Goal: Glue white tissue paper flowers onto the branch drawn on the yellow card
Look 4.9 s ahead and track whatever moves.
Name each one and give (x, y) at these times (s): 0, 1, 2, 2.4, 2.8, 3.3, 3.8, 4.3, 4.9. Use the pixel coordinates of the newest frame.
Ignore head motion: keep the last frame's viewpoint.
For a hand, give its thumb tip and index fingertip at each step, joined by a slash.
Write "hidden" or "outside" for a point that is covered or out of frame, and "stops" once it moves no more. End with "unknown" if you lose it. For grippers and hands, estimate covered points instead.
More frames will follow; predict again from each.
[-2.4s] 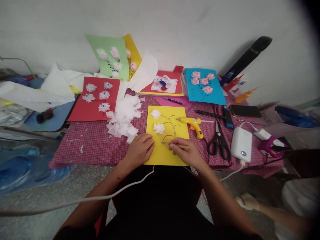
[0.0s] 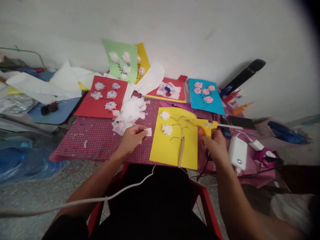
yellow hot glue gun: hidden (199, 132) (177, 140) (166, 132) (158, 130) (159, 129) stops
left hand: (148, 131)/(148, 131) (154, 152)/(158, 149) (151, 135)/(152, 135) (155, 146)/(157, 146) stops

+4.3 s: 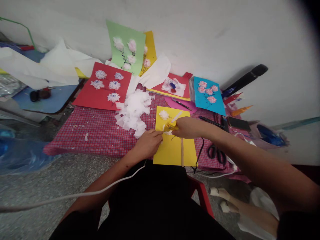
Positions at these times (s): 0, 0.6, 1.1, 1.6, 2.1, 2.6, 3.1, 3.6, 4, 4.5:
yellow hot glue gun: (170, 125) (171, 125) (171, 125) (171, 125) (171, 126) (181, 121) (210, 124) (200, 123) stops
thin wooden stick: (182, 151) (182, 151) (182, 151) (182, 151) (182, 151) (182, 151) (182, 151) (182, 151) (183, 153) (197, 144)
left hand: (161, 141)/(163, 140) (160, 141)/(163, 141) (160, 141)/(163, 141) (160, 141)/(163, 141) (161, 141)/(163, 141) (161, 142)/(163, 140) (161, 138)/(162, 140) (162, 139)/(164, 139) (162, 133)/(161, 133) (164, 134)/(163, 134)
right hand: (173, 132)/(177, 133) (174, 132)/(178, 132) (173, 132)/(177, 132) (173, 132)/(177, 132) (172, 133)/(177, 133) (179, 133)/(180, 133) (206, 129)/(207, 130) (200, 126)/(201, 133) (187, 150)/(181, 149) (192, 145)/(192, 146)

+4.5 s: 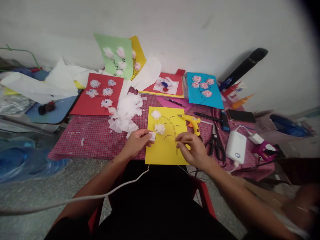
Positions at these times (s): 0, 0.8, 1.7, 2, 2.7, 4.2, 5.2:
thin wooden stick: (184, 141) (173, 141) (167, 147) (162, 130) (152, 123) (154, 124) (167, 117)
small white tissue paper square: (152, 136) (155, 142) (154, 148) (153, 134) hidden (154, 130) (159, 129)
left hand: (153, 134)/(153, 134) (153, 144)/(158, 139) (152, 150)/(157, 145) (151, 138)/(153, 138) (150, 129)/(150, 134) (149, 133)/(152, 133) (149, 134)/(152, 134)
right hand: (179, 143)/(179, 143) (168, 142)/(169, 141) (163, 145)/(163, 147) (157, 133)/(157, 138) (146, 123)/(149, 126) (151, 125)/(155, 127) (165, 118)/(164, 119)

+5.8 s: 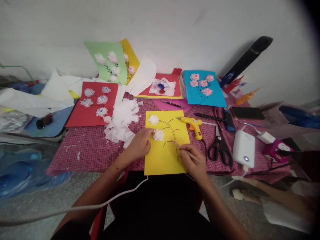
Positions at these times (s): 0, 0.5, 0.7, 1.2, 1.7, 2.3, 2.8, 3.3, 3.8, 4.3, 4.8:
thin wooden stick: (182, 149) (186, 152) (187, 153) (188, 153) (180, 147) (181, 144) (181, 144) (172, 125) (165, 125) (166, 124) (164, 126)
left hand: (146, 141)/(155, 134) (161, 146)/(164, 135) (158, 142)/(160, 130) (143, 136)/(143, 140) (155, 142)/(152, 142) (157, 143)/(155, 136) (158, 145)/(156, 136) (155, 141)/(156, 132) stops
right hand: (183, 152)/(181, 150) (184, 152)/(182, 151) (184, 152)/(182, 150) (185, 154)/(183, 149) (176, 147)/(173, 143) (179, 146)/(176, 141) (180, 145)/(177, 141) (168, 125)/(167, 126) (161, 125)/(159, 128) (162, 123)/(161, 126) (160, 125)/(159, 128)

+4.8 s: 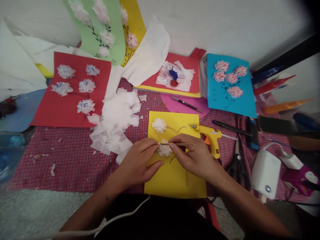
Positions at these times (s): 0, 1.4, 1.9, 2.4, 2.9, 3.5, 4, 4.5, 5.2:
thin wooden stick: (176, 144) (198, 166) (196, 165) (194, 162) (193, 159) (185, 150) stops
left hand: (161, 162)/(161, 149) (106, 167)/(106, 162) (162, 183)/(165, 158) (166, 176)/(168, 152) (137, 171)/(139, 157) (129, 172)/(138, 167) (147, 203)/(158, 183) (150, 199)/(159, 176) (153, 206)/(160, 182)
right hand: (172, 145)/(169, 146) (201, 179)/(198, 176) (203, 179)/(198, 176) (202, 179)/(198, 177) (200, 178)/(196, 173) (168, 226)/(163, 222) (166, 213)/(163, 212) (167, 204)/(164, 206) (188, 196)/(198, 181)

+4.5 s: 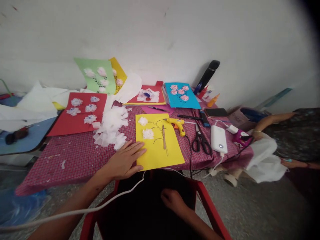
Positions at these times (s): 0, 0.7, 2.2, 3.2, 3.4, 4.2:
yellow hot glue gun: (177, 124) (177, 124) (185, 120) (184, 123) stops
left hand: (141, 168)/(146, 151) (144, 174)/(147, 156) (145, 175)/(147, 155) (131, 155)/(126, 156) (97, 111)/(103, 129) (121, 106)/(125, 118)
right hand: (164, 197)/(162, 201) (170, 164)/(171, 147) (187, 128)/(189, 128) (178, 137)/(178, 138) (173, 141)/(173, 143) (174, 141)/(173, 143)

